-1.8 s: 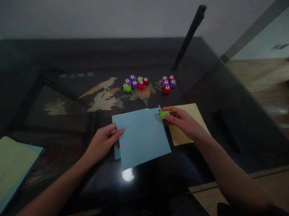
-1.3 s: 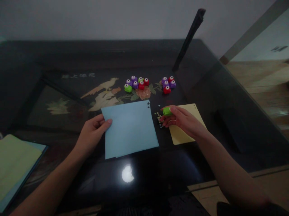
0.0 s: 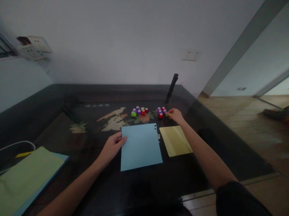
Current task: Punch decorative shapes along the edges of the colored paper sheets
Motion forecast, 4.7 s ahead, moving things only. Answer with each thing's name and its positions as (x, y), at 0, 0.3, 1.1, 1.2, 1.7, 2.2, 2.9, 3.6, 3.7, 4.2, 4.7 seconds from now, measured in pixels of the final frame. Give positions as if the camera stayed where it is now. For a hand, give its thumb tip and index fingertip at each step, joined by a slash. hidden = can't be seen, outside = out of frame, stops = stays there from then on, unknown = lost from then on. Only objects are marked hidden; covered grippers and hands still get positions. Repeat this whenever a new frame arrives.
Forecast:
light blue paper sheet: (140, 145) (140, 144) (145, 139) (148, 138) (182, 134) (178, 137) stops
left hand: (130, 137)/(131, 135) (129, 137)/(130, 135) (130, 136)/(127, 143) (132, 135)/(129, 142) (167, 135)/(167, 136) (174, 161)/(173, 155) (173, 156)/(173, 155) (173, 156)/(174, 156) (173, 156)/(174, 156) (174, 157)/(175, 156) (175, 160)/(176, 159)
right hand: (165, 114)/(168, 113) (164, 113)/(168, 113) (156, 132)/(158, 132) (159, 131)/(161, 130) (190, 131)/(191, 130) (186, 134)/(187, 134) (187, 133)/(187, 132) (189, 130)/(188, 129) (189, 130)/(188, 130) (182, 129)/(180, 129) (158, 125)/(157, 127)

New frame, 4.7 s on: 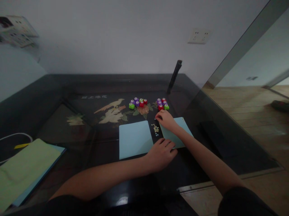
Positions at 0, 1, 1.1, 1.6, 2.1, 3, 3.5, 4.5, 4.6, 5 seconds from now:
light blue paper sheet: (135, 139) (135, 139) (135, 139) (135, 139) (135, 136) (131, 127) (131, 127) (131, 127) (135, 130) (138, 143)
red craft punch: (141, 104) (141, 104) (141, 104) (141, 104) (141, 104) (141, 104) (142, 104) (152, 109) (159, 116) (162, 126)
left hand: (173, 153)/(174, 152) (153, 135)/(156, 133) (136, 128)/(140, 126) (124, 134)/(121, 126) (123, 132)/(121, 123) (122, 123)/(122, 126) (121, 123)/(123, 125) (121, 124)/(122, 126) (124, 126)/(125, 129) (127, 136)/(127, 142)
right hand: (157, 117)/(156, 119) (157, 120)/(155, 120) (156, 120)/(154, 120) (146, 130)/(146, 121) (145, 124)/(146, 121) (145, 109)/(144, 108) (140, 105)/(143, 103) (150, 111)/(149, 110) (154, 119)/(154, 114) (158, 130)/(159, 125)

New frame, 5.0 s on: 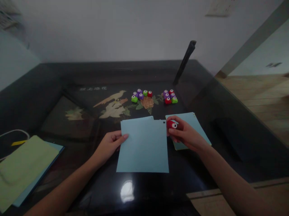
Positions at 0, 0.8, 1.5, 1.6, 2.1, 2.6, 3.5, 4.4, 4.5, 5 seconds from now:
red craft punch: (172, 125) (168, 127) (168, 127) (168, 127) (166, 129) stops
right hand: (167, 130)/(167, 122) (168, 126)/(164, 128) (167, 126)/(165, 128) (167, 127)/(164, 127) (163, 131)/(163, 129) (162, 131)/(161, 129) stops

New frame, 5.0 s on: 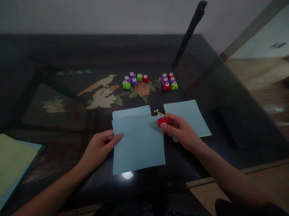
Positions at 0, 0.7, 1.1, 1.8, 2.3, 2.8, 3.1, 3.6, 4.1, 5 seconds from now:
light blue paper sheet: (139, 142) (139, 142) (139, 142) (141, 141) (142, 137) (142, 137) (142, 138) (140, 137) (131, 133) (131, 133)
red craft punch: (163, 122) (163, 122) (163, 122) (164, 121) (164, 119) (164, 118) (164, 119) (165, 117) (170, 115) (163, 117)
left hand: (123, 136)/(124, 141) (123, 137)/(123, 142) (123, 137)/(123, 144) (125, 138)/(123, 146) (126, 135)/(121, 144) (127, 135)/(121, 144) (128, 135)/(124, 142) (126, 134)/(124, 139) (117, 128)/(121, 124) (118, 127)/(121, 123)
right hand: (159, 125)/(159, 122) (159, 125)/(161, 123) (159, 125)/(161, 124) (159, 123)/(163, 122) (158, 120)/(161, 120) (158, 120)/(160, 119) (159, 120)/(160, 119) (162, 117)/(160, 116) (170, 111)/(165, 115) (163, 114)/(158, 116)

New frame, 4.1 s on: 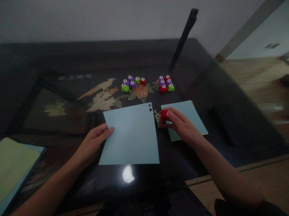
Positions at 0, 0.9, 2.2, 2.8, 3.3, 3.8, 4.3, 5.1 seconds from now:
light blue paper sheet: (130, 134) (129, 134) (128, 144) (131, 138) (131, 138) (124, 130) (154, 127) (189, 121)
red craft punch: (165, 115) (159, 116) (180, 94) (175, 77) stops
left hand: (116, 129)/(120, 126) (117, 128)/(120, 125) (117, 131)/(122, 126) (118, 129)/(124, 126) (118, 129)/(123, 127) (110, 126)/(114, 124) (133, 122)/(131, 107) (168, 119)/(169, 113)
right hand: (166, 111)/(162, 115) (159, 114)/(155, 116) (179, 94)/(179, 91) (173, 78)/(174, 75) (173, 75)/(172, 76) (147, 114)/(148, 116) (172, 114)/(173, 109) (198, 116)/(199, 114)

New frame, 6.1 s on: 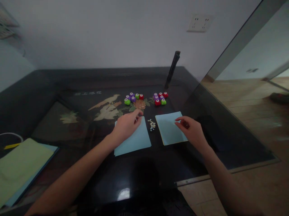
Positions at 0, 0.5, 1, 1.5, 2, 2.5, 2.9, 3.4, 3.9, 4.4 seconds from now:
light blue paper sheet: (133, 137) (133, 137) (133, 137) (131, 134) (135, 134) (135, 133) (131, 130) (129, 128) (129, 127) (135, 135)
red craft punch: (141, 97) (141, 97) (141, 97) (141, 97) (141, 97) (141, 97) (141, 97) (141, 96) (146, 101) (158, 117)
left hand: (140, 118)/(142, 115) (119, 128)/(117, 119) (120, 129)/(119, 121) (116, 123)/(117, 122) (119, 124)/(121, 126) (123, 128)/(126, 128) (121, 126)/(122, 128) (120, 124)/(121, 127) (120, 124)/(122, 125) (125, 129)/(126, 131)
right hand: (176, 123)/(175, 122) (141, 122)/(146, 116) (143, 120)/(144, 118) (143, 119)/(143, 116) (145, 123)/(147, 123) (145, 123)/(147, 124) (148, 107)/(147, 113) (140, 100)/(140, 95) (144, 103)/(144, 100) (154, 122)/(153, 112)

